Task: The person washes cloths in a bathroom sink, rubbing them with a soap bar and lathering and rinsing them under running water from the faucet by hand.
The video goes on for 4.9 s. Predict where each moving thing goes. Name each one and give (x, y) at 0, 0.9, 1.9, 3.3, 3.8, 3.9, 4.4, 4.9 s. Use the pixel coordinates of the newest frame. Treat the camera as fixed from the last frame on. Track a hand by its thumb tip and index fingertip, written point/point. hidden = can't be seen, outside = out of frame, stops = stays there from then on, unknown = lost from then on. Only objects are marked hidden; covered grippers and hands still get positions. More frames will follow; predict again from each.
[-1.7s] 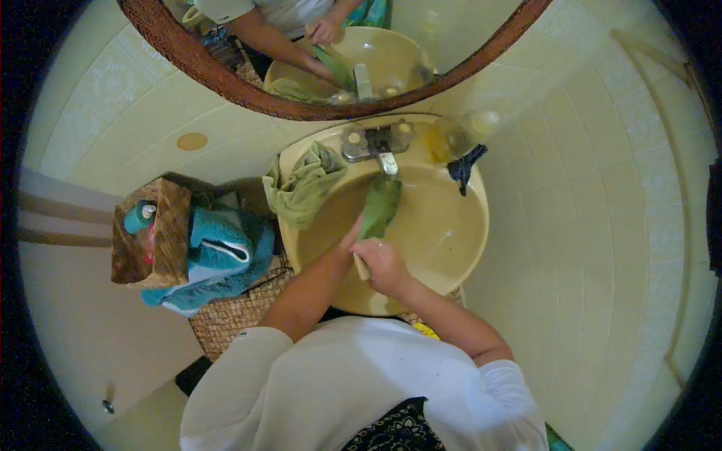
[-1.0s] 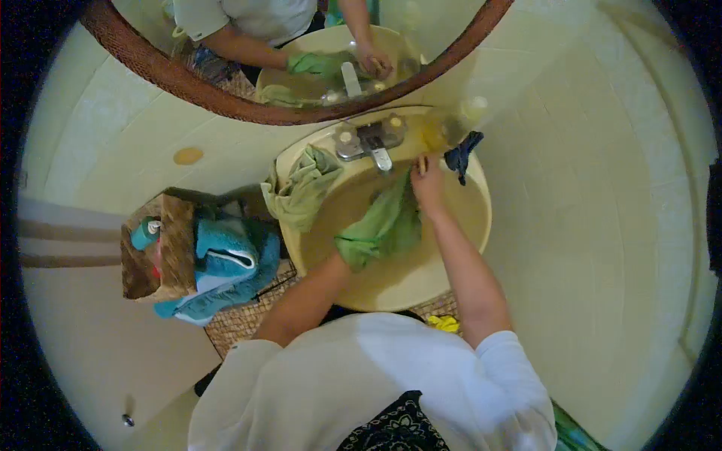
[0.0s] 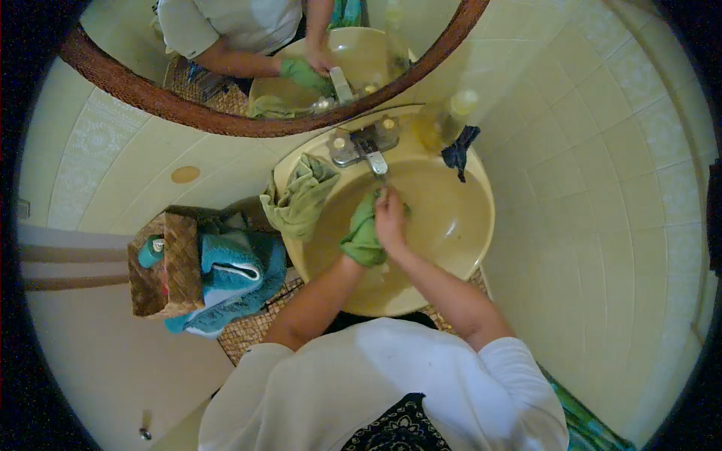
bright green cloth: (363, 231) (377, 237) (378, 235) (354, 253) (370, 246) (361, 245) (383, 255) (386, 237)
beige soap bar: (379, 203) (397, 208) (390, 230) (308, 176) stops
left hand: (381, 205)/(391, 193) (385, 208)/(400, 205) (392, 206)/(401, 211) (371, 237)/(383, 228) (382, 233)/(396, 230) (386, 230)/(400, 225) (382, 236)/(394, 244) (380, 210)/(392, 217)
right hand: (385, 193)/(388, 186) (402, 200)/(408, 189) (406, 209)/(413, 209) (323, 217)/(327, 182) (401, 217)/(393, 219) (373, 234)/(375, 238) (412, 236)/(418, 228) (375, 216)/(379, 215)

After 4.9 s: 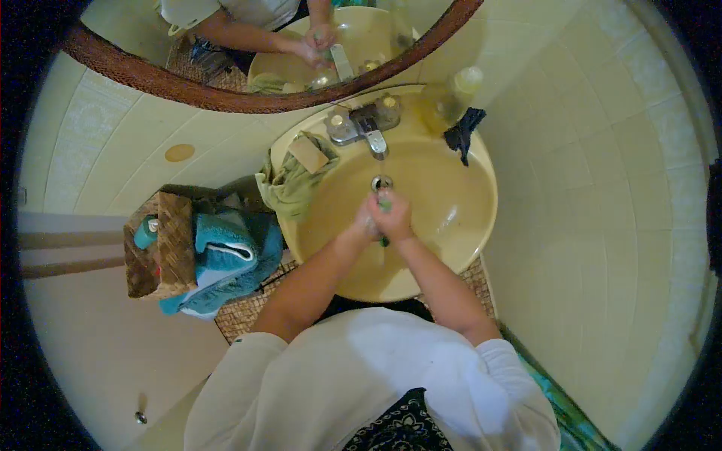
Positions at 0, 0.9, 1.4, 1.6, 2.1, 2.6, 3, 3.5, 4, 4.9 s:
bright green cloth: (384, 220) (377, 212) (374, 209) (394, 217) (387, 209) (378, 200) (381, 194) (386, 207) (386, 202) (372, 197)
left hand: (378, 191)/(390, 200) (347, 178)/(383, 179) (372, 198)/(387, 201) (382, 194)/(400, 202) (373, 199)/(381, 199) (378, 197)/(385, 199) (354, 191)/(374, 190) (377, 196)/(389, 196) (381, 170)/(388, 171) (371, 176)/(379, 178)
right hand: (372, 197)/(377, 196) (401, 200)/(397, 192) (367, 202)/(373, 197) (400, 180)/(407, 177) (351, 212)/(357, 214) (379, 194)/(383, 170) (397, 192)/(393, 179) (386, 181)/(394, 173) (375, 165)/(383, 159) (371, 195)/(369, 181)

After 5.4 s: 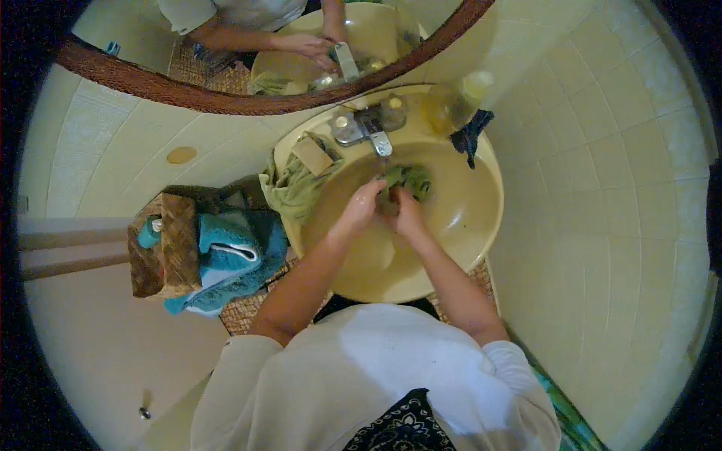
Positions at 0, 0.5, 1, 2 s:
bright green cloth: (404, 184) (398, 211) (380, 188) (387, 198)
left hand: (379, 181)/(386, 180) (385, 190)/(393, 189) (369, 170)/(380, 169) (361, 184)/(375, 185)
right hand: (389, 207)/(394, 186) (415, 167)/(408, 159) (396, 192)/(398, 171) (409, 177)/(409, 164)

